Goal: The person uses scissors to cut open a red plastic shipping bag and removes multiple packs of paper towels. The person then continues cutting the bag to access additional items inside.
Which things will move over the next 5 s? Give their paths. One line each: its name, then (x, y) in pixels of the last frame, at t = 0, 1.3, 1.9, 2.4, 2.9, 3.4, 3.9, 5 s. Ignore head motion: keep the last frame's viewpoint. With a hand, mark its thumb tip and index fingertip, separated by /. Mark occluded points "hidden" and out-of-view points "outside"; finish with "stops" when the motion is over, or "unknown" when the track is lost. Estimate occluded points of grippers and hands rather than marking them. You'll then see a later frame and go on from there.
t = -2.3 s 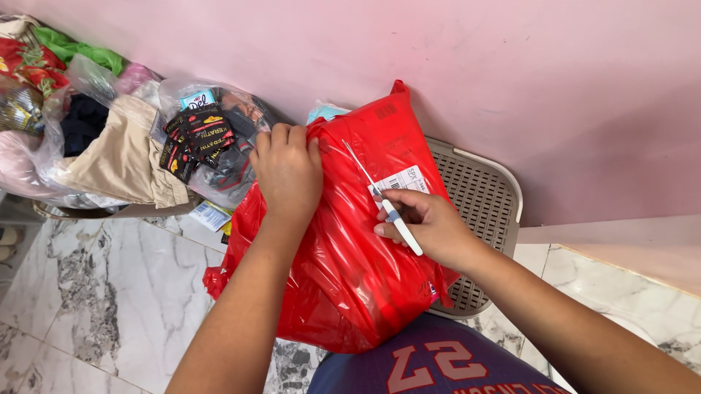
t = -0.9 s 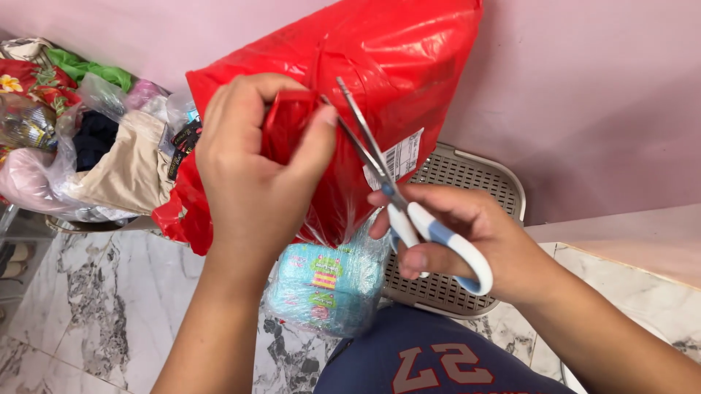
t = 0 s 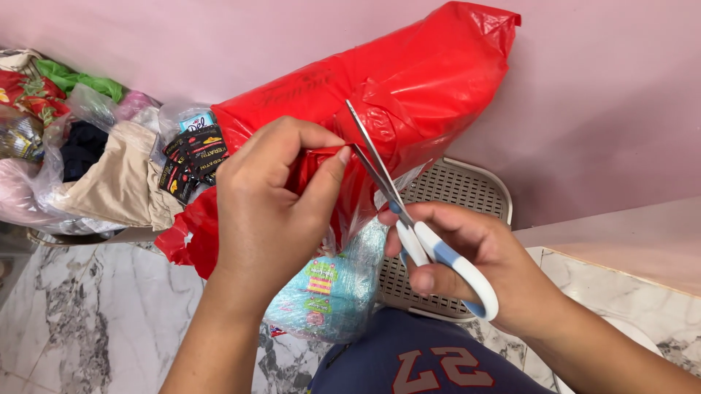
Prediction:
red plastic shipping bag: (350, 120) (372, 120) (349, 128) (323, 135) (300, 143) (312, 151) (304, 158) (350, 210)
white and blue scissors: (403, 213) (400, 199) (425, 173) (412, 116) (397, 107) (401, 112) (385, 128) (392, 151)
left hand: (341, 150)/(329, 148) (345, 151)/(337, 153) (274, 139)/(259, 136) (268, 212)/(244, 235) (123, 171)/(149, 194) (186, 153)/(215, 157) (238, 169)/(251, 175) (356, 303)/(340, 327)
right hand: (410, 278)/(390, 219) (404, 251)/(381, 210) (403, 230)/(412, 168) (372, 165)/(427, 99) (364, 154)/(425, 69) (388, 140)/(427, 77) (376, 158)/(400, 98) (394, 181)/(397, 141)

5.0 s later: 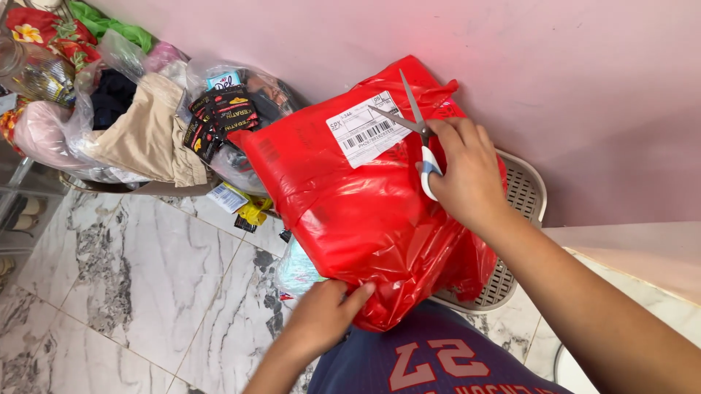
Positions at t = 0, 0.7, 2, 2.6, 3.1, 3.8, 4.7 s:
red plastic shipping bag: (372, 192) (384, 207) (420, 171) (419, 172) (429, 169) (432, 170) (430, 164)
white and blue scissors: (424, 134) (432, 188) (415, 254) (405, 277) (385, 257) (404, 204) (416, 173)
left hand: (369, 287)/(351, 308) (328, 179)/(317, 167) (322, 173)/(324, 179) (374, 207)/(345, 186) (358, 200)/(362, 208) (371, 211)/(373, 219) (403, 178)/(362, 156)
right hand: (423, 166)/(432, 122) (414, 218)/(440, 174) (396, 286)/(395, 253) (404, 307)/(391, 295) (376, 284)/(368, 269) (395, 212)/(384, 213) (406, 187)/(400, 183)

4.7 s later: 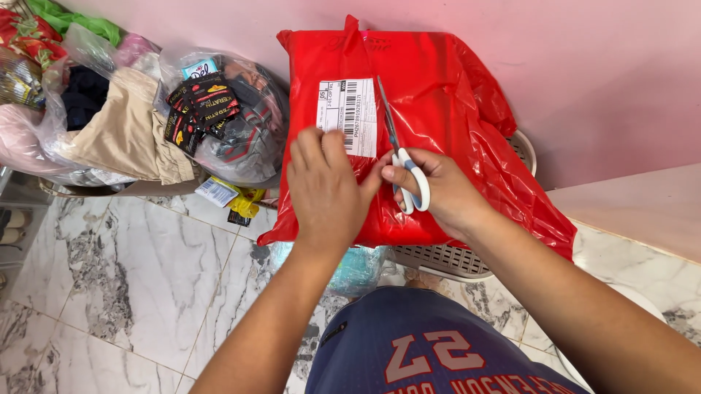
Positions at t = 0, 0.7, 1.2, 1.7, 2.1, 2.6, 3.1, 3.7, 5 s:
red plastic shipping bag: (411, 142) (407, 153) (402, 159) (404, 159) (404, 154) (407, 156) (405, 158) (406, 151) (407, 147)
white and blue scissors: (398, 153) (396, 133) (401, 133) (381, 177) (375, 187) (416, 199) (444, 197) (386, 252) (414, 226)
left hand: (385, 160)/(340, 139) (363, 152)/(356, 160) (349, 159)/(348, 167) (359, 186)/(344, 181) (353, 189)/(341, 188) (318, 185)/(312, 186) (293, 174)/(286, 174) (352, 282)/(367, 256) (311, 258)/(325, 240)
right hand: (389, 169)/(382, 165) (383, 145)/(378, 147) (389, 149)/(384, 145) (374, 205)/(367, 183) (361, 217)/(366, 188) (405, 233)/(412, 211) (433, 230)/(435, 201) (387, 280)/(385, 245) (428, 256)/(419, 220)

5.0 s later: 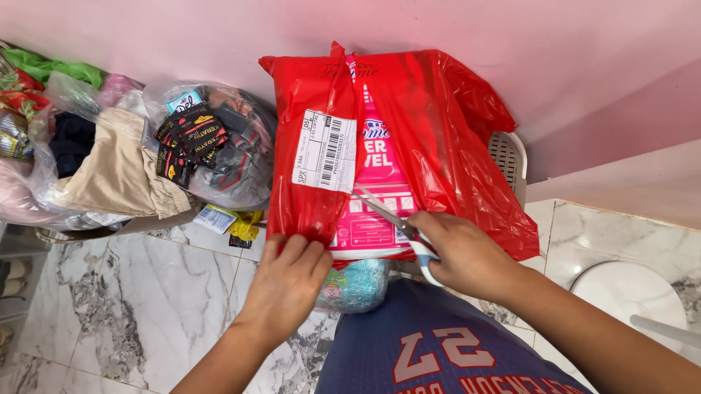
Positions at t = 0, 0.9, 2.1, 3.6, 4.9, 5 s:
red plastic shipping bag: (392, 155) (386, 162) (367, 173) (332, 174) (333, 187) (336, 190)
white and blue scissors: (410, 232) (395, 156) (398, 232) (456, 211) hidden hidden
left hand: (311, 278)/(323, 258) (340, 122)/(327, 98) (316, 127)/(312, 127) (426, 164)/(408, 184) (384, 188)/(397, 204) (390, 190)/(397, 212)
right hand: (427, 261)/(414, 226) (399, 185)/(398, 141) (390, 274)/(373, 231) (442, 252)/(437, 209) (417, 175)/(407, 169) (408, 182)/(399, 178)

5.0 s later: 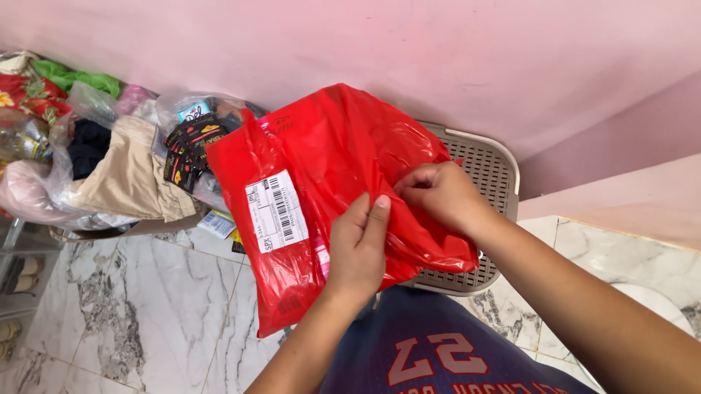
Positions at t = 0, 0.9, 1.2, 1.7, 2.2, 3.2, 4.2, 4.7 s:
red plastic shipping bag: (334, 199) (345, 195) (345, 197) (352, 197) (349, 192) (346, 187) (355, 190) (361, 185)
left hand: (383, 199)/(390, 221) (347, 195)/(342, 196) (291, 208)/(248, 205) (279, 220)/(282, 223) (246, 219)/(258, 240) (266, 228)/(274, 229) (347, 194)/(319, 161) (339, 195)/(312, 161)
right hand: (405, 193)/(396, 189) (408, 186)/(392, 178) (407, 173)/(391, 167) (433, 196)/(415, 190) (442, 198)/(424, 192) (441, 195)/(423, 196) (461, 192)/(444, 184) (549, 195)/(541, 174)

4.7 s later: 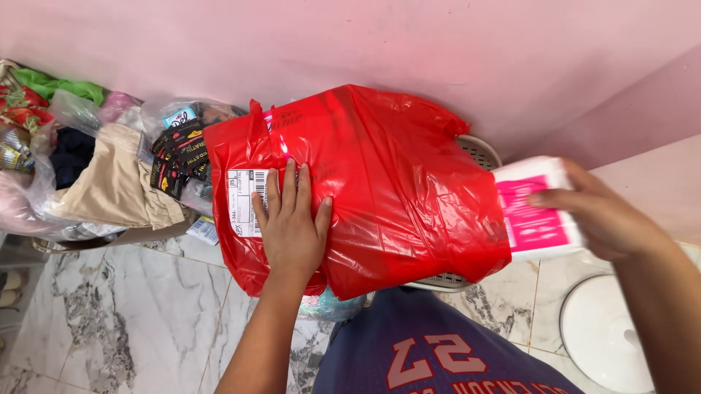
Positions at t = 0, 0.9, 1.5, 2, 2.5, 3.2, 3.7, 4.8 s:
red plastic shipping bag: (350, 192) (320, 189) stops
pink paper towel pack: (528, 210) (467, 199) (387, 220) (371, 227) (389, 246) (449, 234) (430, 297) (484, 245)
left hand: (329, 200)/(302, 167) (374, 187)/(396, 172) (346, 211)/(359, 189) (332, 217)/(327, 187) (309, 209)/(379, 201) (434, 234)/(418, 186) (432, 293)/(449, 252) (372, 174)/(393, 178)
right hand: (536, 198)/(528, 176) (473, 279)/(565, 243) (468, 256)/(453, 200) (389, 299)/(409, 178) (411, 266)/(432, 180) (457, 269)/(480, 197) (520, 283)/(470, 200) (560, 272)/(580, 196)

